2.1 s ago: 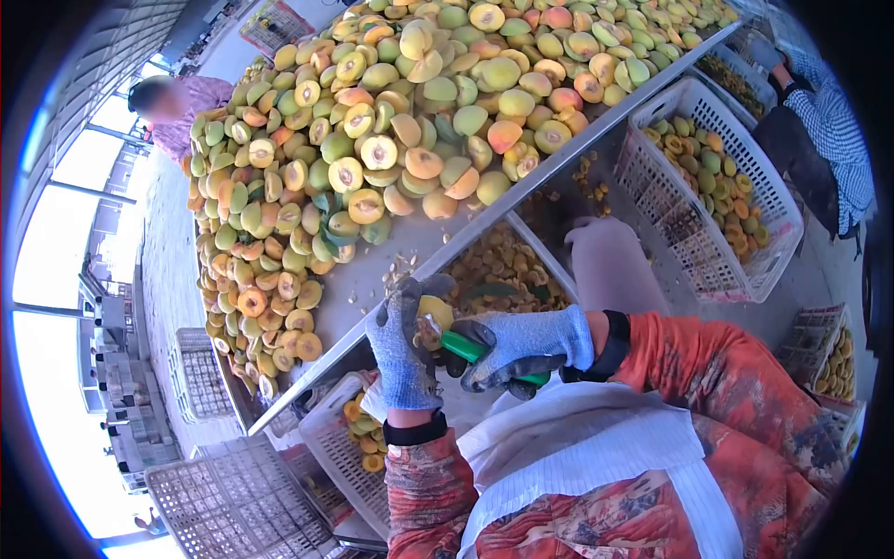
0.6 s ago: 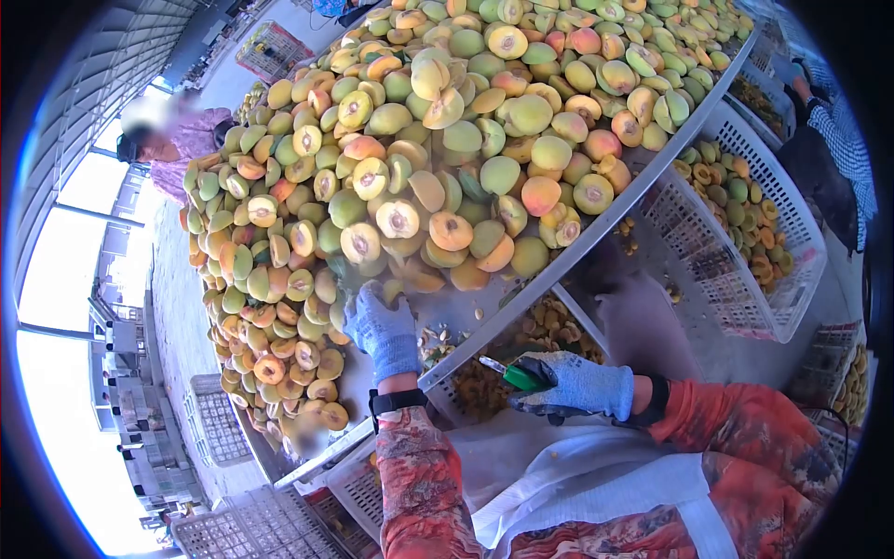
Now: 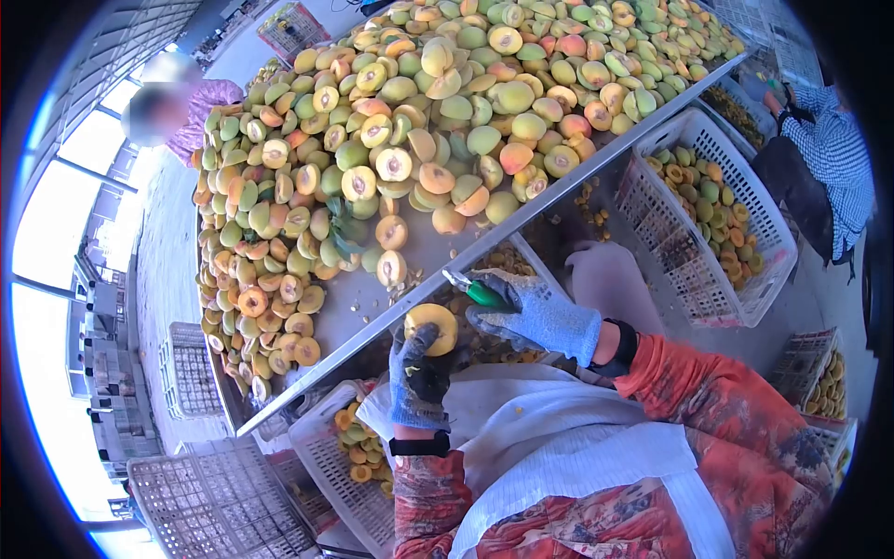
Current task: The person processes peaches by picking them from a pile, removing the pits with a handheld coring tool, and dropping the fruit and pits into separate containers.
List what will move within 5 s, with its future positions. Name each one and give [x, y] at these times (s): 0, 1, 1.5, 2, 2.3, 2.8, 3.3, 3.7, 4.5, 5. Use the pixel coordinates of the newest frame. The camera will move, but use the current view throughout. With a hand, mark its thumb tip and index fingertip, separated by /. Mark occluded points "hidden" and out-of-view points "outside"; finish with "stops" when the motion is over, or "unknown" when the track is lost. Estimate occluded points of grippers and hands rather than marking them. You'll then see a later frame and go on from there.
green-handled coring tool: [481, 292] [482, 352] [469, 335] [453, 365] [450, 382] [481, 321] [476, 316] [479, 317] [464, 344] [492, 311]
yellow peach half: [432, 328] [454, 350] [440, 335] [443, 328] [444, 333] [417, 306] [459, 339] [426, 335] [412, 335] hidden
left hand: [440, 335]/[439, 311] [440, 342]/[449, 323] [413, 323]/[423, 306] [413, 308]/[422, 302] [420, 322]/[419, 303] [393, 288]/[414, 273] [428, 308]/[445, 292] [396, 322]/[413, 302] [376, 329]/[391, 306] [384, 284]/[363, 247]
right hand: [474, 322]/[469, 273] [515, 361]/[487, 331] [493, 341]/[480, 306] [459, 404]/[447, 373] [460, 420]/[440, 395] [488, 352]/[476, 335] [476, 333]/[474, 297] [490, 338]/[495, 312] [469, 370]/[462, 353] [500, 328]/[497, 290]

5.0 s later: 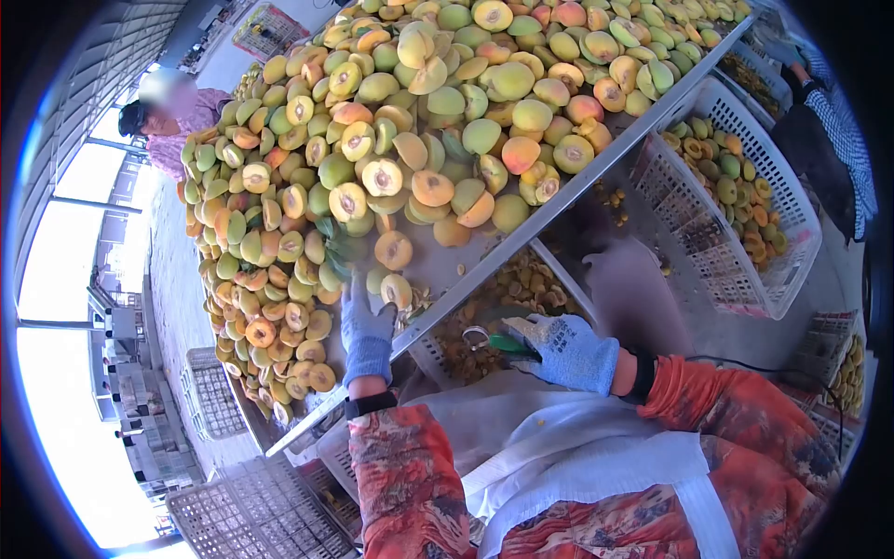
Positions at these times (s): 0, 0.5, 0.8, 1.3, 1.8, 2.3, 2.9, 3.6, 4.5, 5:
green-handled coring tool: [506, 344] [478, 357] [466, 390] [471, 403] [476, 399] [483, 402] [477, 418] [488, 420] [504, 383] [499, 319]
pale yellow peach half: [397, 291] [376, 350] [434, 380] [436, 392] [444, 388] [428, 378] [444, 377] [469, 364] [475, 347] [425, 308]
left hand: [388, 314]/[360, 277] [359, 343]/[380, 326] [392, 376]/[418, 342] [399, 397]/[415, 357] [434, 391]/[421, 365] [422, 383]/[405, 361] [428, 383]/[417, 363] [446, 365]/[431, 345] [453, 332]/[455, 313] [410, 297]/[417, 277]
right hand: [516, 362]/[510, 320] [494, 377]/[487, 337] [480, 411]/[484, 379] [485, 429]/[488, 397] [490, 423]/[481, 405] [494, 418]/[471, 380] [494, 449]/[465, 417] [494, 452]/[482, 430] [511, 421]/[494, 402] [511, 352]/[509, 306]

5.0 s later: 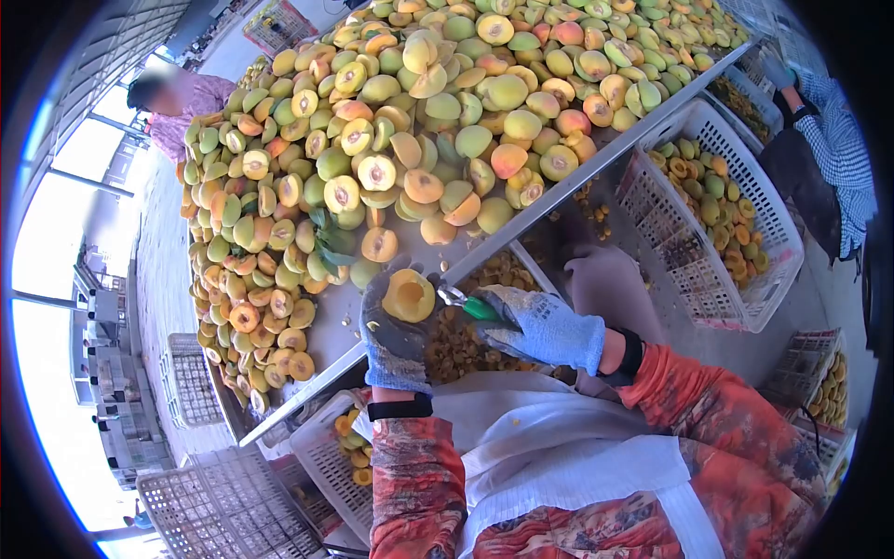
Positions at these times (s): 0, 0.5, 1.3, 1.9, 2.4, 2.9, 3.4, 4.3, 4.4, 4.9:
green-handled coring tool: [478, 307] [433, 335] [479, 328] [431, 343] [440, 393] [454, 390] [449, 388] [455, 345] [439, 341] [444, 379]
pale yellow peach half: [408, 295] [414, 328] hidden hidden hidden hidden hidden hidden hidden hidden
orange peach half: [379, 245] [379, 245] [379, 245] [381, 331] [406, 380] [421, 361] [424, 363] [407, 344] [409, 342] [349, 404]
left hand: [395, 280]/[403, 265] [382, 311]/[400, 291] [354, 264]/[342, 256] [353, 323]/[370, 297] [384, 370]/[387, 343] [381, 348]/[393, 334] [390, 345]/[402, 331] [408, 334]/[404, 310] [395, 331]/[403, 306] [332, 392]/[335, 373]
right hand: [488, 340]/[488, 297] [467, 351]/[448, 320] [490, 349]/[479, 308] [441, 363]/[455, 336] [439, 413]/[452, 392] [454, 419]/[459, 391] [457, 424]/[448, 401] [474, 359]/[463, 322] [464, 361]/[451, 325] [452, 394]/[443, 365]

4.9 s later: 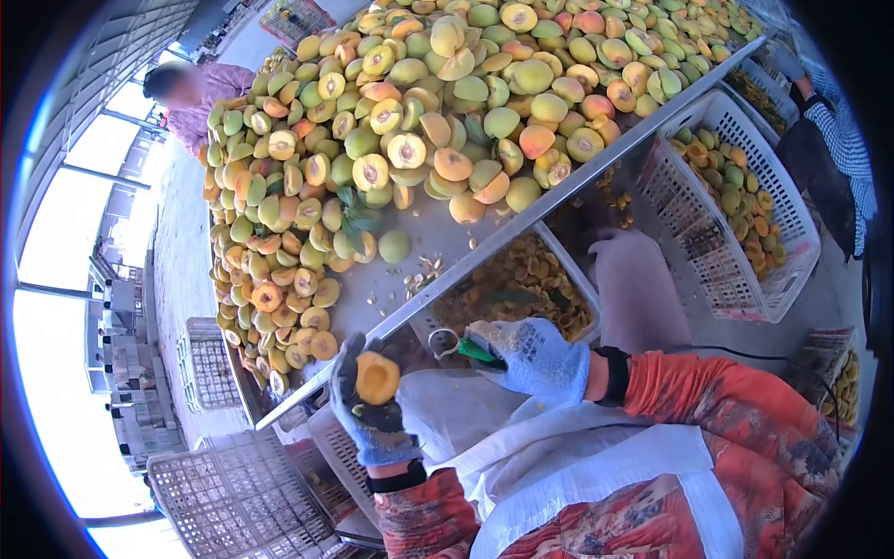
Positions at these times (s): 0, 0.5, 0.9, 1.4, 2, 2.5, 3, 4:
green-handled coring tool: [475, 351] [506, 297] [495, 290] [473, 332] [477, 354] [483, 334] [493, 322] [497, 337]
green-skinned peach half: [394, 246] [400, 234] [387, 268] [437, 326] [446, 328] [450, 318] [437, 316] [465, 333]
left hand: [360, 364]/[363, 345] [410, 252]/[391, 220] [370, 274]/[390, 245] [401, 310]/[425, 280] [428, 334]/[414, 302] [413, 295]/[447, 276] [399, 299]/[425, 273] [442, 312]/[446, 295]
right hand: [483, 366]/[475, 336] [518, 317]/[508, 279] [505, 316]/[499, 276] [485, 356]/[482, 311] [477, 387]/[475, 355] [478, 355]/[485, 350] [500, 346]/[505, 311] [516, 360]/[493, 314]

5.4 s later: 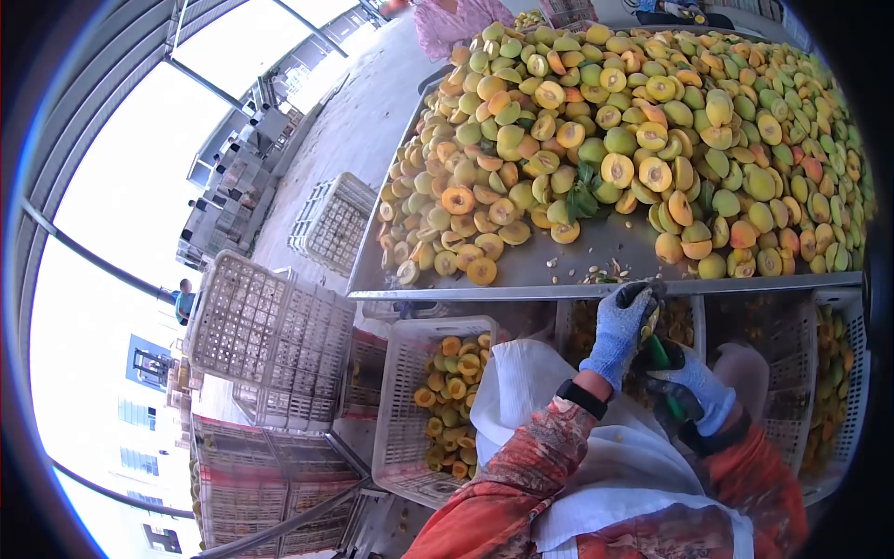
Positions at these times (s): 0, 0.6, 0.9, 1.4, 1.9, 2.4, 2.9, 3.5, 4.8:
green-handled coring tool: [657, 352] [681, 355] [676, 330] [660, 335] [665, 335] [640, 350] [644, 379] [661, 365] [624, 365]
green-skinned peach half: [648, 319] [661, 303] [617, 290] hidden hidden hidden hidden hidden hidden
yellow-orange peach half: [564, 231] [564, 231] [564, 231] [564, 231] [571, 258] [623, 329] [642, 351] [650, 339] [621, 323]
left hand: [656, 291]/[660, 281] [662, 273]/[675, 278] [600, 255]/[627, 256] [537, 241]/[533, 248] [584, 252]/[590, 252] [608, 300]/[631, 306] [639, 336]/[645, 319] [656, 313]/[669, 300] [616, 311]/[618, 303]
right hand: [651, 379]/[645, 355] [675, 376]/[662, 353] [673, 352]/[688, 324] [656, 354]/[667, 329] [658, 355]/[671, 325] [637, 375]/[657, 335] [632, 401]/[647, 370] [657, 381]/[673, 357] [605, 395]/[607, 364]

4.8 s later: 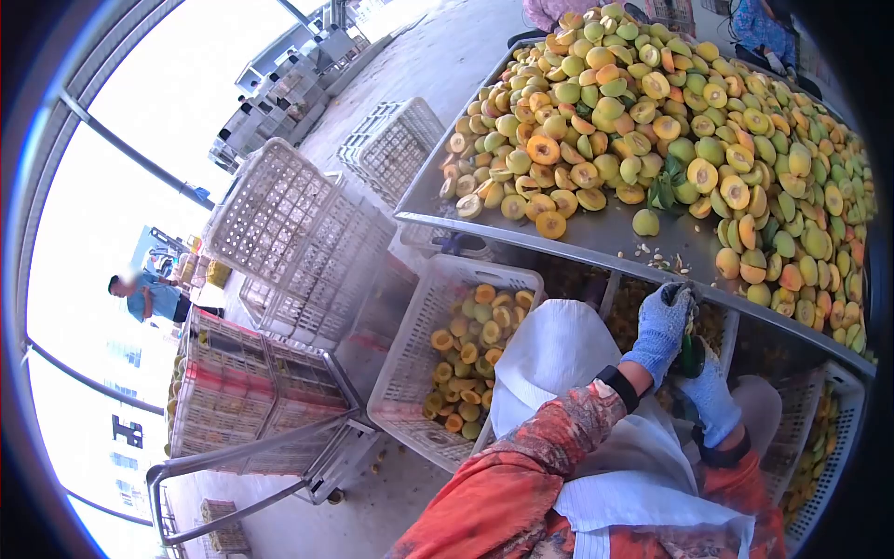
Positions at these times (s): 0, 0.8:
green-handled coring tool: [689, 349] [725, 343]
left hand: [690, 297]/[690, 291] [684, 266]/[703, 270]
right hand: [666, 373]/[671, 345] [715, 360]/[730, 341]

